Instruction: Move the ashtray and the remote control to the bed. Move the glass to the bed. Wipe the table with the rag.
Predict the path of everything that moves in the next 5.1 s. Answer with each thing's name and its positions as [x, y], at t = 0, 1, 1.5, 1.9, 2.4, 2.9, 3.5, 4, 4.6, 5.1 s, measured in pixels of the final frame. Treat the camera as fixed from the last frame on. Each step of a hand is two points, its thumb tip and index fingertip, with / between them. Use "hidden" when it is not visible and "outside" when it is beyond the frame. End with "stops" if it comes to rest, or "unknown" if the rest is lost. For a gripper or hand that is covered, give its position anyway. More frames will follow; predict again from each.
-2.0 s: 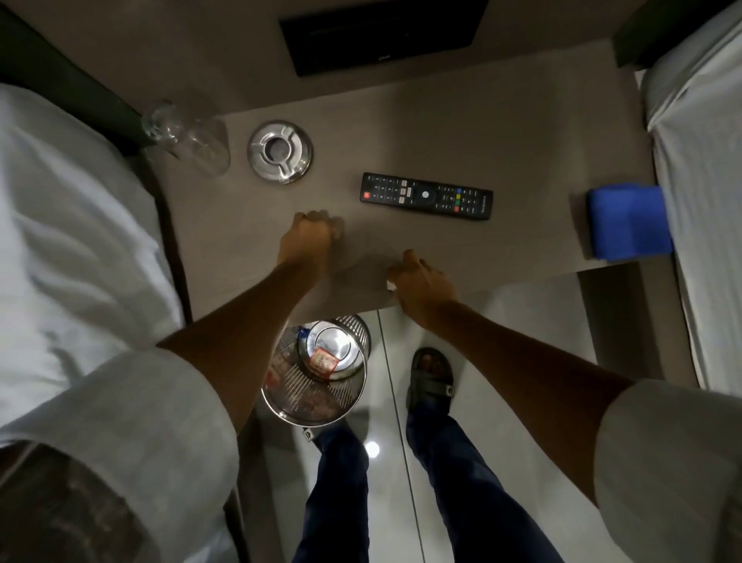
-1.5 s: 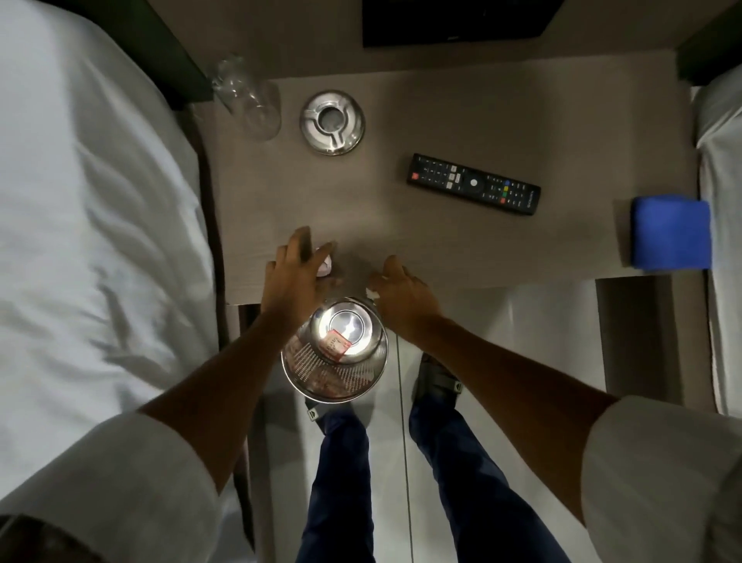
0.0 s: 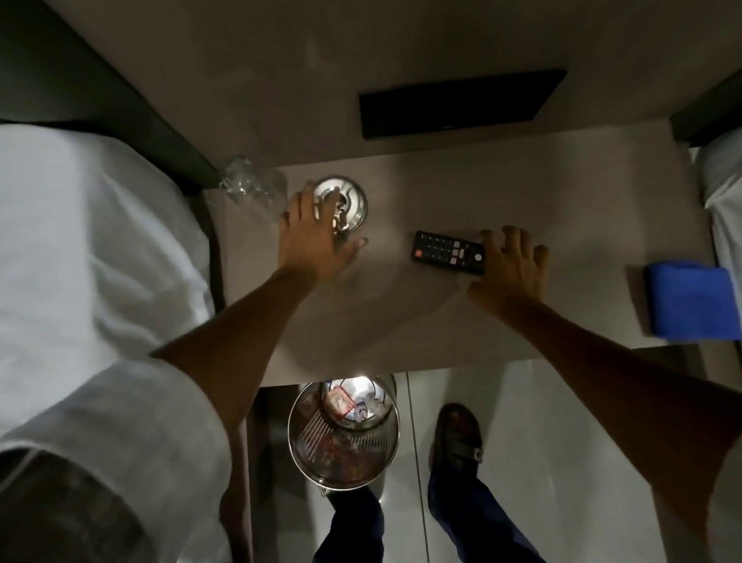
round metal ashtray: [340, 205] [151, 352] outside outside outside outside outside outside hidden hidden
black remote control: [470, 255] [237, 276] outside outside outside outside outside outside hidden hidden
clear drinking glass: [253, 186] [253, 186] [253, 186] [253, 186] [230, 197] [147, 205] outside outside hidden hidden
folded blue rag: [692, 301] [692, 301] [692, 301] [692, 301] [692, 301] [692, 301] [692, 301] [692, 301] [681, 285] [556, 298]
left hand: [364, 239]/[334, 192] [198, 381]/[118, 324] outside outside [223, 262]/[211, 227] [53, 213]/[45, 202] outside [196, 303]/[188, 257] [462, 300]/[441, 264] [461, 299]/[442, 262]
right hand: [476, 291]/[488, 236] [273, 331]/[271, 285] outside [133, 306]/[135, 268] [235, 198]/[208, 160] [152, 245]/[153, 179] outside [248, 297]/[243, 254] [650, 286]/[671, 269] [544, 308]/[560, 273]

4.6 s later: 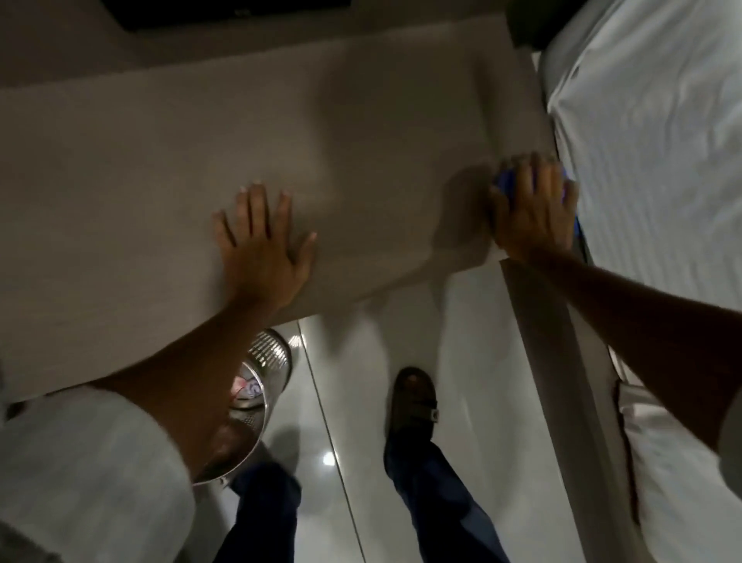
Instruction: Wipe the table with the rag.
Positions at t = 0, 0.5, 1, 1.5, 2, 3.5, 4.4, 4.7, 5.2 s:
folded blue rag: [527, 192] [425, 201] [512, 156] [405, 137] [362, 91] [217, 80] [231, 178] outside [255, 270]
left hand: [308, 237]/[281, 199] [307, 236]/[280, 195] [307, 236]/[278, 195] [305, 236]/[277, 195] [307, 237]/[277, 195] [240, 263]/[222, 232] [114, 391]/[71, 346] [118, 426]/[76, 385] [103, 429]/[68, 385]
right hand: [493, 192]/[514, 173] [396, 233]/[411, 192] [502, 173]/[521, 155] [388, 199]/[397, 169] [341, 177]/[341, 142] [262, 108]/[263, 74] [287, 177]/[307, 144] [106, 230]/[100, 189] [309, 261]/[330, 237]

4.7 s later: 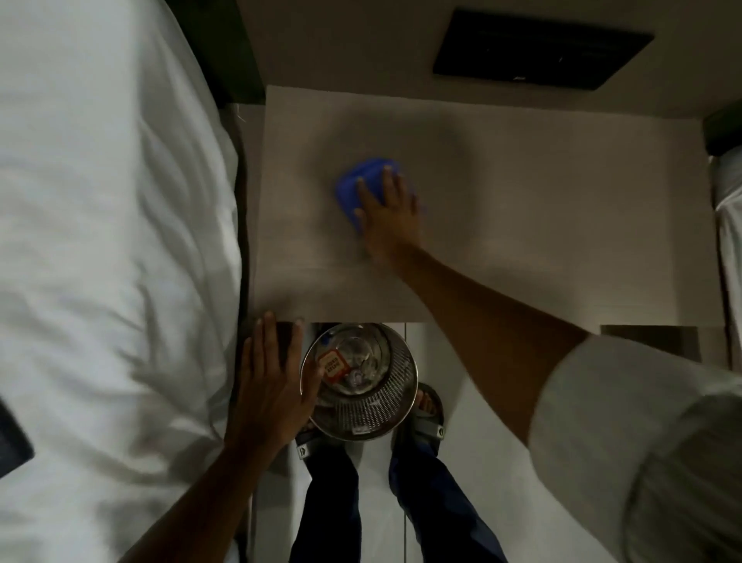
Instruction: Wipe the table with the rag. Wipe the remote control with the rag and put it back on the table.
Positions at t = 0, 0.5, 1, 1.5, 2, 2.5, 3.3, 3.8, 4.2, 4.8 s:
black remote control: [9, 439] [9, 439] [9, 439] [9, 439] outside [326, 281] [286, 220] [442, 267] [498, 224] [494, 206]
folded blue rag: [371, 193] [524, 265] [344, 266] [319, 313] [385, 244] [406, 122] [323, 323] [510, 244] [580, 238] [564, 228]
left hand: [319, 368]/[292, 324] [321, 366]/[286, 322] [292, 373]/[267, 311] [61, 388]/[27, 344] [19, 382]/outside [289, 281]/[348, 293] [264, 227]/[313, 243] [440, 260]/[446, 271] [499, 237]/[498, 229] [452, 242]/[455, 231]
right hand: [360, 210]/[363, 178] [506, 279]/[518, 264] [337, 284]/[340, 258] [334, 339]/[327, 288] [535, 221]/[382, 220] [415, 170]/[416, 84] [351, 369]/[322, 313] [509, 253]/[509, 227] [588, 244]/[588, 226] [570, 230]/[572, 210]

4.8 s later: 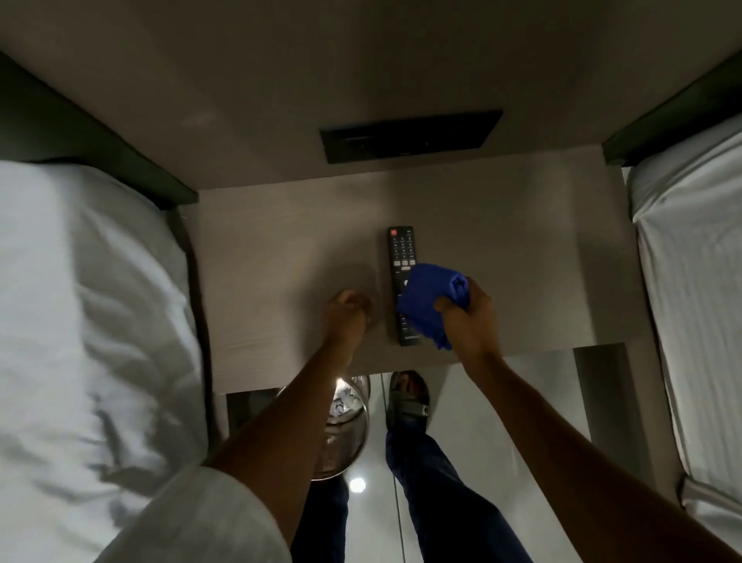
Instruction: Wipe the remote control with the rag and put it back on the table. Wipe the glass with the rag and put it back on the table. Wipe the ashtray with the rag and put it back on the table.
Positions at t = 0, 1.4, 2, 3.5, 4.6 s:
clear drinking glass: hidden [46, 370] [229, 385] [233, 236] [223, 200]
folded blue rag: [432, 302] [18, 374] [262, 328] [326, 299] [137, 377]
left hand: [365, 306]/[368, 295] [73, 387]/[61, 353] [220, 426]/[199, 349] [266, 252]/[227, 229] outside
right hand: [438, 302]/[437, 286] [53, 418]/outside [293, 313]/[282, 323] [351, 285]/[343, 269] [111, 382]/[147, 348]

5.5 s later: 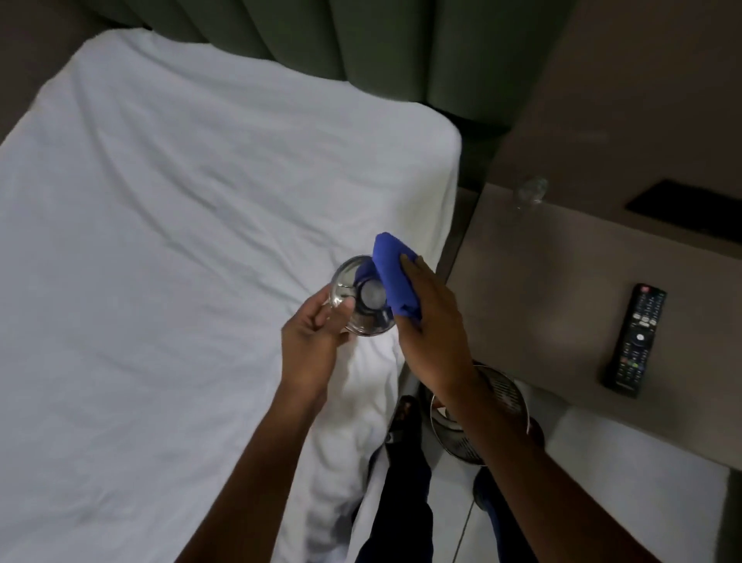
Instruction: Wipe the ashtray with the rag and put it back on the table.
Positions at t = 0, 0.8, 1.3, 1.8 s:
round metal ashtray: [366, 295] [596, 312] [597, 250] [620, 246]
folded blue rag: [397, 276] [623, 304] [648, 371] [677, 398]
left hand: [350, 300]/[346, 283] [573, 320]/[578, 302] [571, 257]/[577, 245] [582, 256]/[582, 242]
right hand: [398, 306]/[406, 259] [596, 337]/[610, 295] [658, 379]/[681, 370] [700, 417]/[707, 413]

